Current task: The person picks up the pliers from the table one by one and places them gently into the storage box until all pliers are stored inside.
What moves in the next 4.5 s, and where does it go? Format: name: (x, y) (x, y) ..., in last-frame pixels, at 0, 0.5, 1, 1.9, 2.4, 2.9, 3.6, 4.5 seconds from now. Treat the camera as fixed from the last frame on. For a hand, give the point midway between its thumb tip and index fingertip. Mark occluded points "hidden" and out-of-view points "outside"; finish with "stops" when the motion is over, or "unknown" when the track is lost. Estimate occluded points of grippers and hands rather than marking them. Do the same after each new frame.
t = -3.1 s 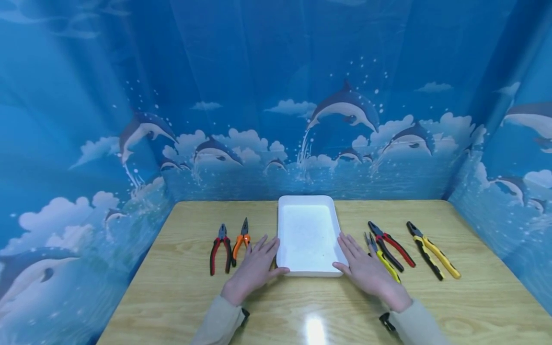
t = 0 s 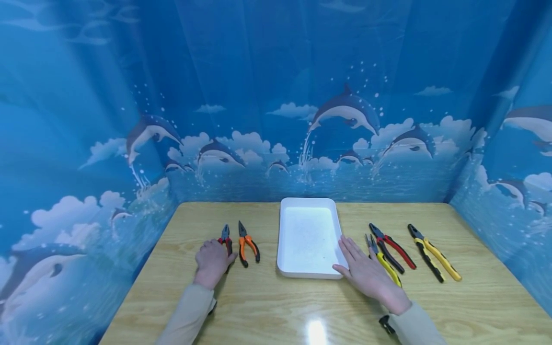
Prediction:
small red and black pliers: hidden (224, 242) (222, 233) (242, 230) (255, 228) (272, 228) (296, 234) (302, 243)

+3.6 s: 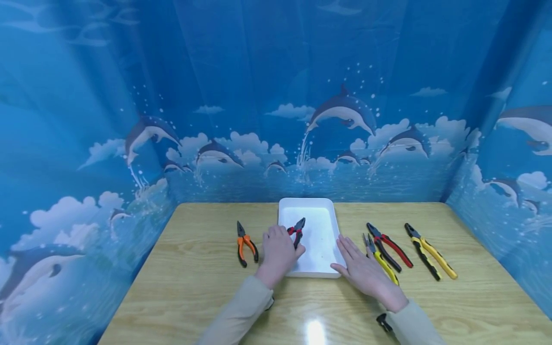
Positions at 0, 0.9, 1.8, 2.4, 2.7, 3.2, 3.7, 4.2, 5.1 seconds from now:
small red and black pliers: (294, 234) (300, 242) (300, 242) (302, 231) (301, 233) (290, 230) (288, 229) (288, 248) (288, 248)
left hand: (291, 243) (297, 251) (298, 251) (306, 249) (307, 253) (300, 250) (302, 246) (301, 239) (266, 233)

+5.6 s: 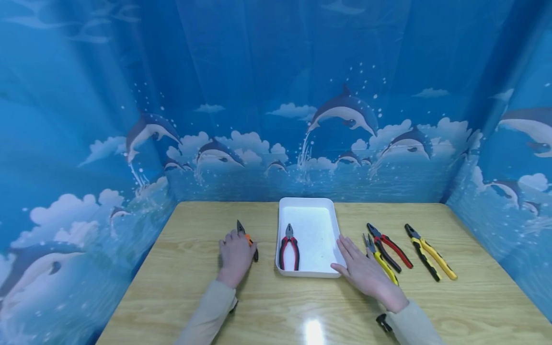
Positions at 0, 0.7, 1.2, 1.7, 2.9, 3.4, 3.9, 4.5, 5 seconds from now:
orange needle-nose pliers: (246, 238) (248, 239) (249, 240) (248, 240) (251, 227) (259, 229) (273, 232) (297, 234) (304, 243)
left hand: (248, 242) (248, 247) (249, 247) (245, 250) (248, 231) (256, 230) (271, 235) (291, 240) (298, 247)

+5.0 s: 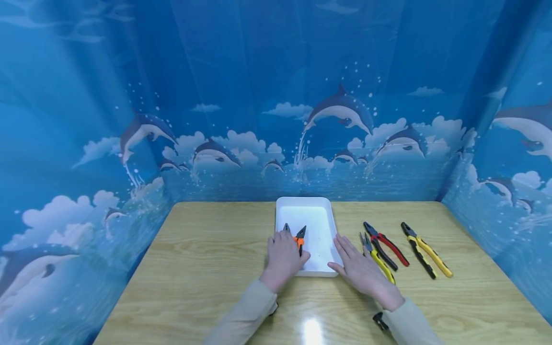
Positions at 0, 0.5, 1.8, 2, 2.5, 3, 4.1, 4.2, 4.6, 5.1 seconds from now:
left hand: (295, 246) (296, 249) (296, 250) (298, 251) (312, 252) (317, 257) (291, 244) (288, 244) (283, 246) (283, 248)

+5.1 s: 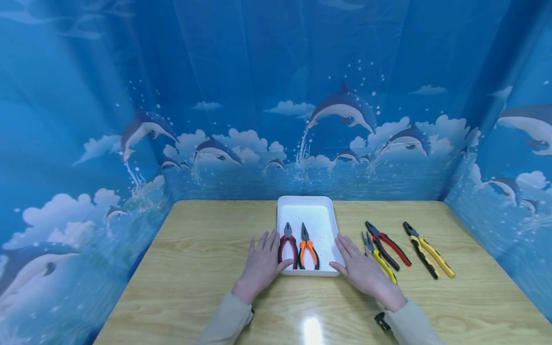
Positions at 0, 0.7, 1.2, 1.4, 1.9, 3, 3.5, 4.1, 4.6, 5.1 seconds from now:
yellow needle-nose pliers: (377, 256) (377, 256) (377, 256) (377, 256) (377, 256) (365, 255) (364, 256) (361, 244) (351, 239) (345, 241)

